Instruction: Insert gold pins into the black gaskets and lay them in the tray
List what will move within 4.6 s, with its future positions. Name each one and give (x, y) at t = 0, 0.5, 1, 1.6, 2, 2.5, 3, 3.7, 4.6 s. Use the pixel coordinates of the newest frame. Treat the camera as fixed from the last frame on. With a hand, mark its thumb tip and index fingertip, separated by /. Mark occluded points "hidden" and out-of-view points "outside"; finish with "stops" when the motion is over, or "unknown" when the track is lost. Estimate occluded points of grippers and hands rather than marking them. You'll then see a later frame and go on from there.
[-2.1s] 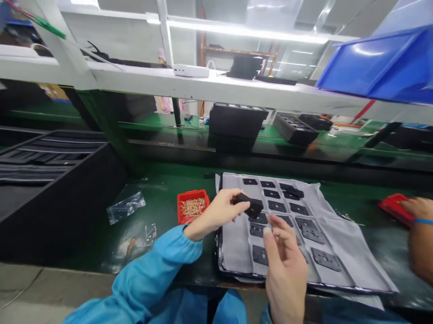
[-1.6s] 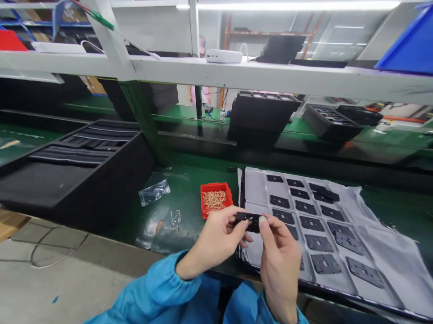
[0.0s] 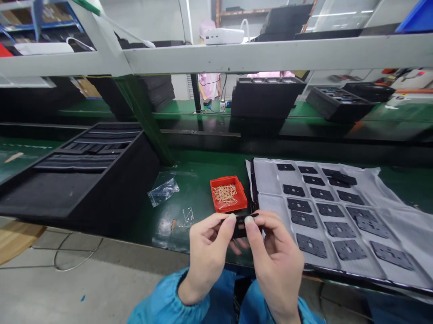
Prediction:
black gasket plate: (241, 224) (254, 228) (254, 240) (248, 235) (254, 236) (255, 242) (273, 268) (265, 269) hidden
left hand: (235, 218)/(242, 224) (236, 217)/(242, 223) (244, 230)/(249, 238) (240, 225)/(241, 231) (242, 230)/(246, 235) (248, 228)/(247, 239) (262, 271)/(273, 271) (263, 271)/(276, 274) (210, 150)/(206, 147)
right hand: (250, 225)/(251, 226) (250, 237)/(267, 218) (256, 235)/(270, 217) (260, 237)/(260, 234) (254, 230)/(262, 222) (267, 243)/(268, 233) (292, 273)/(284, 270) (285, 265)/(282, 282) (285, 235)/(287, 225)

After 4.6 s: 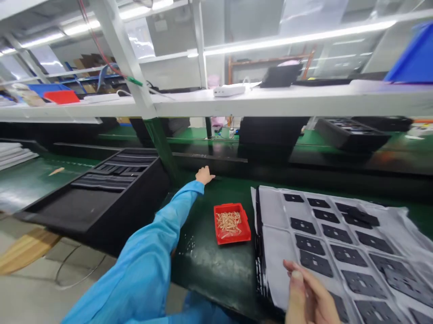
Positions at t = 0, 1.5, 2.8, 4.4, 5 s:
black gasket plate: (338, 306) (338, 306) (338, 306) (300, 263) (208, 259)
thin dark pin strip: hidden (192, 237) (198, 258) hidden (214, 253)
left hand: (217, 176)/(214, 172) (191, 232)/(191, 235) (195, 244)/(197, 250) (304, 271)/(300, 264) (213, 260)/(215, 253)
right hand: (288, 281)/(291, 269) (203, 257)/(202, 255) (203, 267)/(197, 270) (230, 275)/(230, 271) (219, 253)/(218, 256)

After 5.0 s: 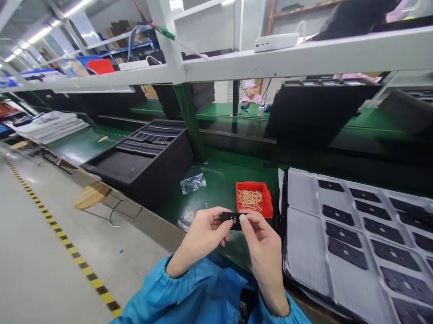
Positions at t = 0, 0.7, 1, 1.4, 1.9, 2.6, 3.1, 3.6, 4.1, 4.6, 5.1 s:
black gasket plate: (231, 221) (235, 225) (240, 227) (245, 229) (263, 240) (265, 244) (280, 273) (285, 295) (288, 308) (261, 155) (250, 158)
left hand: (236, 223)/(237, 218) (232, 221)/(238, 224) (233, 218)/(235, 229) (233, 216)/(233, 226) (244, 227)/(242, 234) (242, 236)/(252, 238) (245, 270)/(270, 276) (265, 305)/(273, 299) (261, 306)/(276, 310) (260, 153)/(258, 155) (208, 201)/(210, 202)
right hand: (242, 218)/(240, 221) (240, 221)/(238, 222) (244, 225)/(240, 228) (246, 231)/(239, 230) (246, 226)/(251, 214) (260, 236)/(259, 244) (273, 269)/(277, 270) (287, 291)/(281, 301) (294, 306)/(286, 315) (304, 251)/(322, 239) (238, 245)/(237, 237)

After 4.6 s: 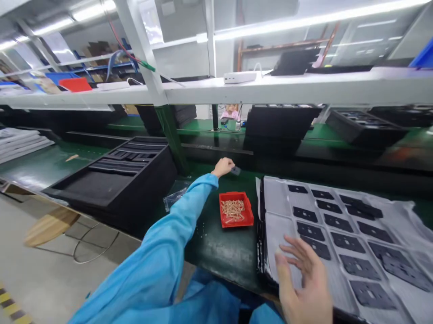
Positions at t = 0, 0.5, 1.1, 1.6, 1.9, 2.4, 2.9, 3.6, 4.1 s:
black gasket plate: (235, 170) (226, 174) stops
black gasket plate: (316, 248) (316, 248) (316, 248) (316, 248) (316, 248) (316, 248) (316, 248) (324, 250) (256, 246)
thin dark pin strip: hidden hidden (205, 234) (211, 236) (211, 233) (160, 218) (227, 234) (311, 305) (259, 239)
left hand: (238, 167)/(237, 169) (193, 218)/(195, 218) (205, 222)/(210, 229) (211, 224)/(215, 232) (206, 228)/(203, 228) (162, 210)/(164, 218) (221, 231)/(225, 225) (316, 245)/(315, 238) (251, 235)/(257, 230)
right hand: (278, 254)/(292, 240) (224, 260)/(222, 251) (211, 245)/(209, 238) (215, 248)/(209, 245) (220, 248)/(215, 248) (237, 240)/(232, 234) (230, 234)/(227, 238) (322, 309)/(320, 312) (264, 246)/(264, 247)

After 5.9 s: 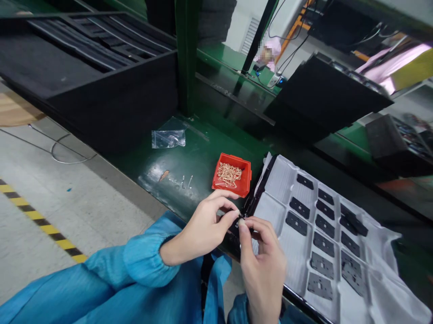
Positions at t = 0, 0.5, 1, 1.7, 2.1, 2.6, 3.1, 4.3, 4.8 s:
black gasket plate: (237, 227) (238, 227) (241, 226) (231, 219) (242, 239) (239, 260) (242, 258) (241, 264) (242, 264)
left hand: (239, 211)/(240, 218) (236, 207)/(241, 213) (248, 210)/(244, 217) (260, 230)/(238, 226) (244, 244)/(245, 255) (235, 277)/(253, 278) (235, 283)/(254, 291) (243, 314)/(264, 315) outside/(266, 323)
right hand: (244, 224)/(241, 226) (236, 241)/(247, 222) (258, 234)/(266, 226) (242, 246)/(259, 235) (250, 248)/(248, 250) (252, 288)/(259, 284) (258, 273)/(248, 282) (270, 314)/outside (277, 321)/outside

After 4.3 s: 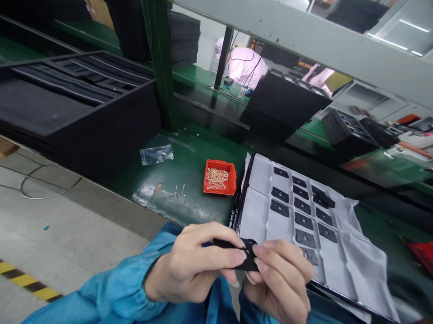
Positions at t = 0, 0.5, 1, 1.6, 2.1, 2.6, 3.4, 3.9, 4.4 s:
black gasket plate: (240, 254) (240, 254) hidden hidden (231, 148) stops
thin dark pin strip: hidden hidden hidden hidden (196, 207) (201, 207) (169, 160) (223, 198) hidden
left hand: (238, 271)/(248, 261) (236, 276)/(248, 262) (224, 166)/(232, 172) (186, 183)/(187, 183) (197, 189)/(204, 195) (205, 198)/(207, 200) (165, 161)/(168, 166) (222, 189)/(224, 182) (277, 212)/(278, 205)

